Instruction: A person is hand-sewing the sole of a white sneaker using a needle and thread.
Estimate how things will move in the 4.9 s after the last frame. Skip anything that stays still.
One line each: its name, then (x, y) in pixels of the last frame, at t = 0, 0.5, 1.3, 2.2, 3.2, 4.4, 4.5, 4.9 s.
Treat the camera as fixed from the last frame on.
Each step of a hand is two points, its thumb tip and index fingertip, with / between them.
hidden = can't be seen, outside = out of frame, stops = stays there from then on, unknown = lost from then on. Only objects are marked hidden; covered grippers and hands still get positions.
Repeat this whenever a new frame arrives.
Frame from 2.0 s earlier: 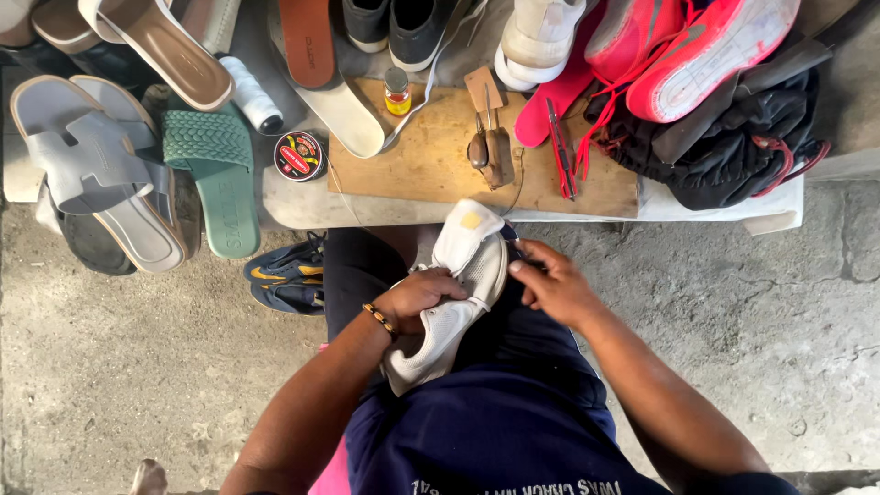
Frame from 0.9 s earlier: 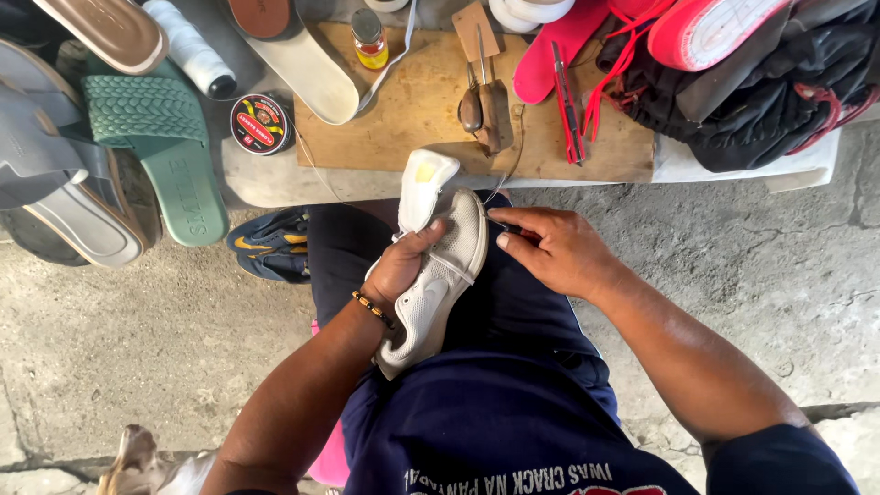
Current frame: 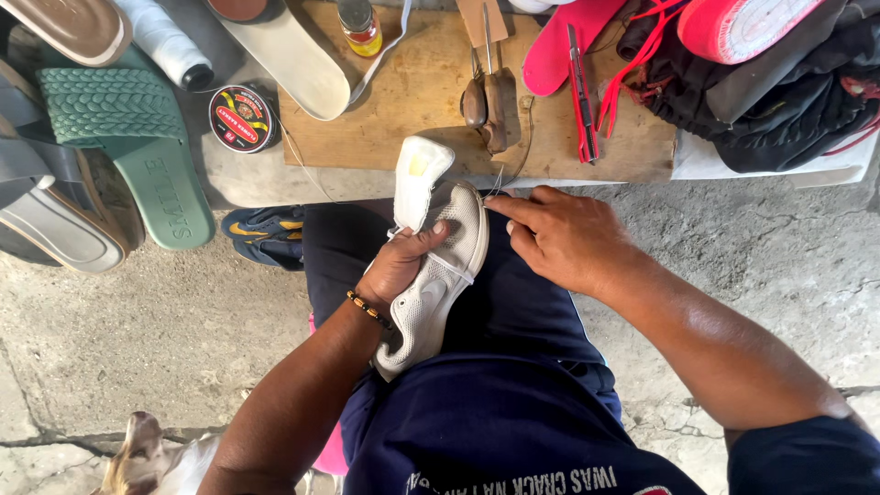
white sneaker: (436, 272) (435, 270) (430, 267) (430, 265) (428, 269) (423, 289) (433, 289) (439, 287)
stitching awl with dark handle: (500, 210) (490, 203) hidden (498, 193) (461, 203) (508, 224) (514, 230) (519, 237)
white sewing thread: (496, 184) (496, 184) hidden hidden hidden (370, 279) (370, 326) (511, 204)
left hand: (450, 225)/(456, 218) (459, 237)/(462, 223) (460, 242)/(460, 220) (459, 218)/(460, 211) (463, 215)/(459, 197) (347, 324)/(349, 316) (349, 343)/(359, 345) (444, 287)/(464, 273)
right hand: (510, 225)/(490, 203) (507, 216)/(497, 206) (492, 214)/(487, 205) (508, 206)/(490, 196) (461, 216)/(467, 207) (505, 236)/(496, 217) (507, 244)/(503, 223) (511, 244)/(513, 229)

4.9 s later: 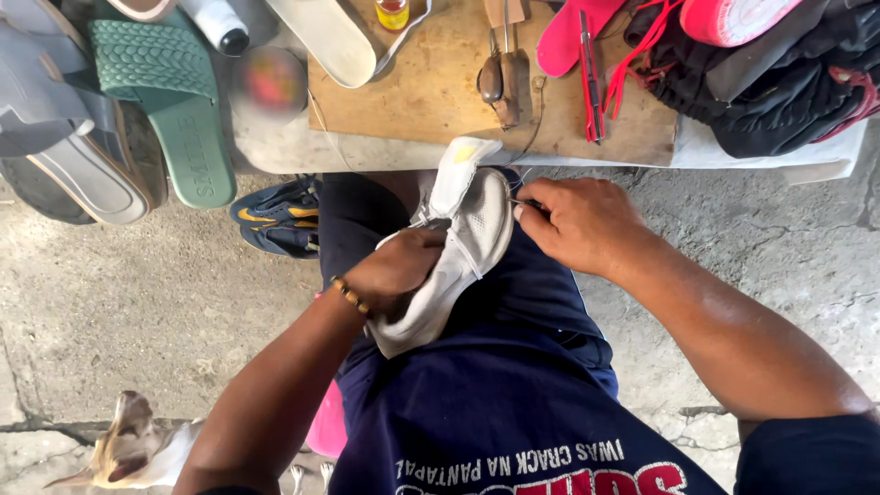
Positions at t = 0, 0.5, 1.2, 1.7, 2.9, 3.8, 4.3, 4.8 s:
white sneaker: (448, 256) (451, 251) (439, 247) (427, 243) stops
stitching awl with dark handle: (528, 205) (528, 197) (516, 188) (508, 181) (590, 194) (530, 162) (502, 177) (560, 181)
white sewing thread: (520, 182) (516, 175) (510, 166) (367, 214) (399, 204) (498, 156) (393, 217) (520, 158)
left hand: (453, 254)/(473, 244) (484, 237)/(490, 231) (449, 222)/(450, 216) (328, 240)/(352, 209) (386, 218)/(379, 232) (428, 217)/(422, 212) (371, 225)/(357, 255) (438, 204)/(458, 220)
right hand: (520, 209)/(523, 198) (520, 199)/(534, 198) (530, 169)/(534, 184) (480, 189)/(502, 176) (583, 171)/(559, 162) (507, 160)/(504, 139) (473, 175)/(501, 185) (544, 187)/(535, 173)

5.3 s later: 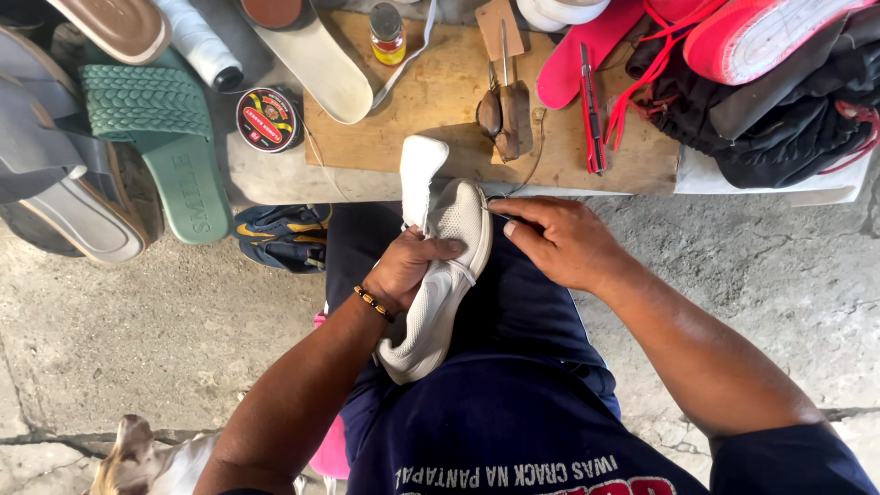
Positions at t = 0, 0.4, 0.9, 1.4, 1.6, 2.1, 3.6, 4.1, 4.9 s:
white sneaker: (435, 275) (436, 274) (439, 275) (441, 275) (442, 273) (438, 274) (436, 295) (447, 286) (440, 282)
stitching awl with dark handle: (509, 216) (510, 215) (500, 206) (501, 211) (500, 213) hidden (521, 232) (513, 232) (533, 212)
white sewing thread: hidden hidden hidden hidden hidden hidden (414, 256) (451, 234) (505, 202)
left hand: (466, 253)/(466, 224) (464, 254)/(464, 223) (466, 253)/(466, 225) (468, 259)/(470, 231) (467, 258)/(468, 233) (462, 255)/(464, 230) (406, 269)/(417, 257) (467, 257)/(478, 253) (444, 255)/(448, 246)
right hand: (508, 223)/(490, 199) (516, 221)/(494, 198) (514, 219)/(495, 201) (508, 220)/(500, 214) (505, 219)/(497, 212) (486, 207)/(486, 204) (516, 236)/(512, 222) (502, 234)/(519, 236) (495, 237)/(541, 212)

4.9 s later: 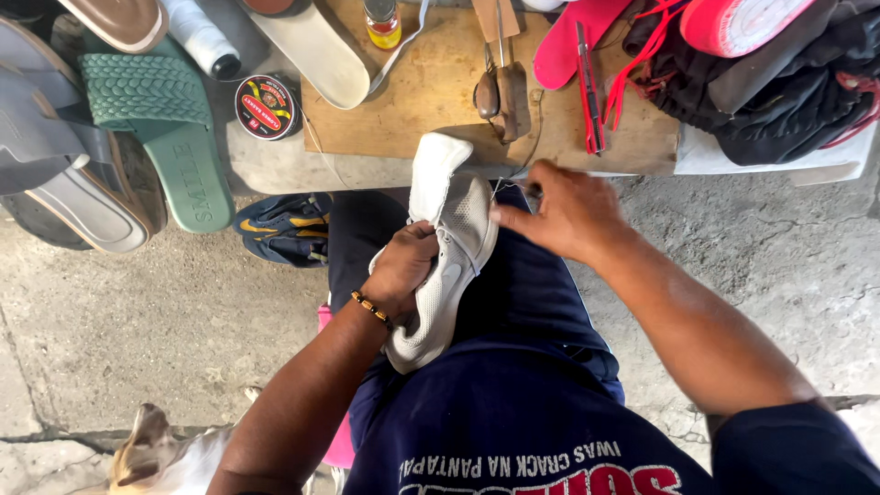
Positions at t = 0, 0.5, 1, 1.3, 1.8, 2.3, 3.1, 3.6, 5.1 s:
stitching awl with dark handle: (531, 193) (510, 200) (510, 189) (514, 181) (521, 191) (522, 193) (521, 196) (526, 191) (528, 194)
white sewing thread: (503, 184) (502, 195) (387, 239) (493, 182) (494, 186) (493, 186) (503, 180) (498, 182) (495, 172)
left hand: (443, 240)/(448, 232) (430, 237)/(429, 230) (357, 240)/(353, 260) (403, 241)/(399, 225) (408, 242)/(408, 228) (410, 244)/(410, 229) (438, 248)/(452, 245) (442, 270)/(445, 257) (409, 248)/(406, 256)
right hand: (493, 218)/(539, 194) (472, 217)/(498, 196) (490, 202)/(501, 178) (512, 187)/(506, 170) (511, 201)/(503, 184) (518, 201)/(511, 186) (503, 208)/(505, 194) (520, 196)/(514, 179) (509, 194)/(499, 164)

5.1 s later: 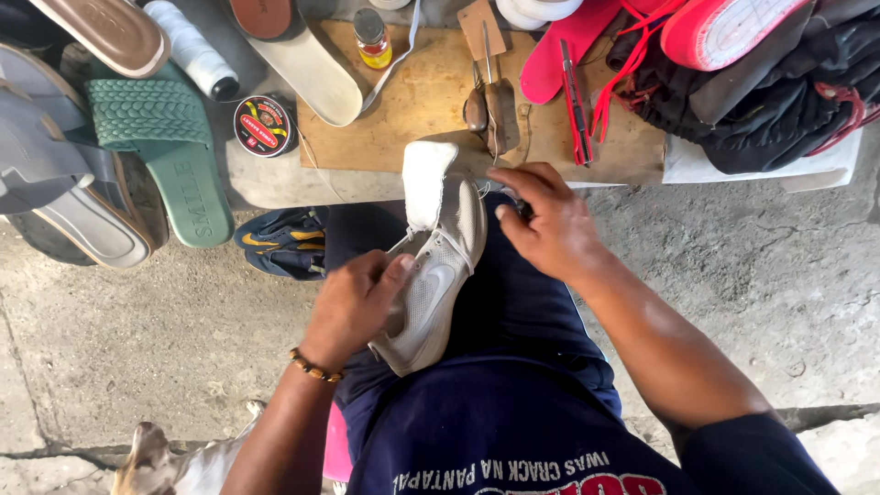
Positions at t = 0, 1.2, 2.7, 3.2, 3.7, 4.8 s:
stitching awl with dark handle: (520, 206) (502, 209) (510, 216) (511, 211) (503, 204) (495, 209)
white sewing thread: (487, 186) (390, 246) hidden hidden hidden hidden
left hand: (405, 260)/(402, 269) (368, 249)/(350, 281) (475, 246)/(471, 225) (475, 251)/(471, 225) (471, 252)/(469, 226) (473, 254)/(474, 236)
right hand: (502, 207)/(491, 178) (478, 212)/(508, 213) (519, 227)/(503, 204) (514, 220)/(494, 196) (517, 218)/(501, 201) (496, 213)/(500, 204)

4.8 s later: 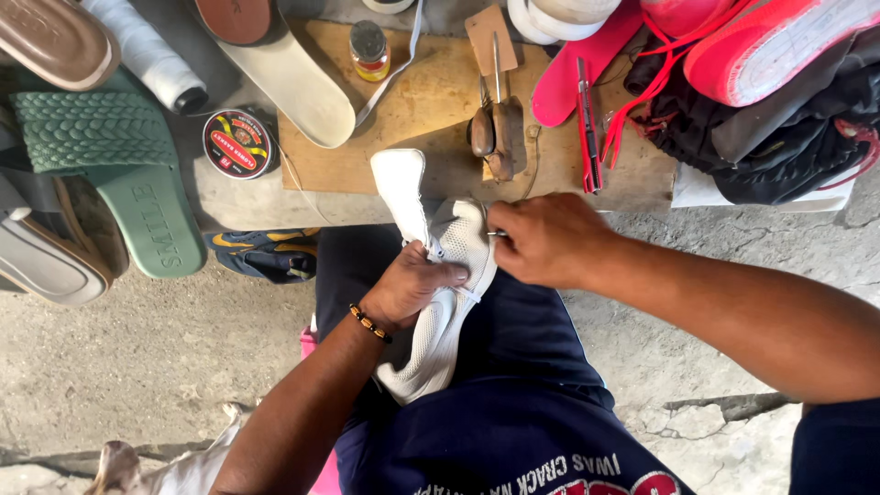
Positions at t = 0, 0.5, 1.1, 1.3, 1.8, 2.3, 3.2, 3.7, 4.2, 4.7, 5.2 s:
white sneaker: (440, 292) (427, 302) (428, 303) (429, 300) (427, 297) (424, 299) (432, 295) (434, 299) (437, 294) (426, 298) (427, 298)
stitching awl with dark handle: (496, 234) (503, 231) (512, 235) (514, 234) (512, 231) (509, 232) (503, 231) (497, 229) (522, 225) (517, 234) (522, 226)
white sewing thread: hidden (388, 274) (388, 273) (398, 260) (381, 295) (351, 288) hidden hidden (498, 213) (394, 266) (373, 274)
left hand: (470, 277)/(471, 256) (384, 291)/(385, 277) (377, 293)/(376, 261) (402, 283)/(390, 247) (353, 325)/(377, 317) (358, 317)/(328, 297) (424, 283)/(433, 273) (463, 273)/(465, 256) (447, 264)/(451, 259) (370, 302)/(397, 261) (375, 278)/(370, 236)
right hand: (498, 239)/(502, 228) (503, 243)/(504, 223) (508, 246)/(505, 226) (509, 248)/(505, 225) (507, 241)/(511, 226) (502, 241)/(514, 232) (494, 238)/(512, 233) (488, 240)/(508, 236) (489, 257)/(531, 218) (480, 256)/(506, 234) (509, 238)/(512, 218)

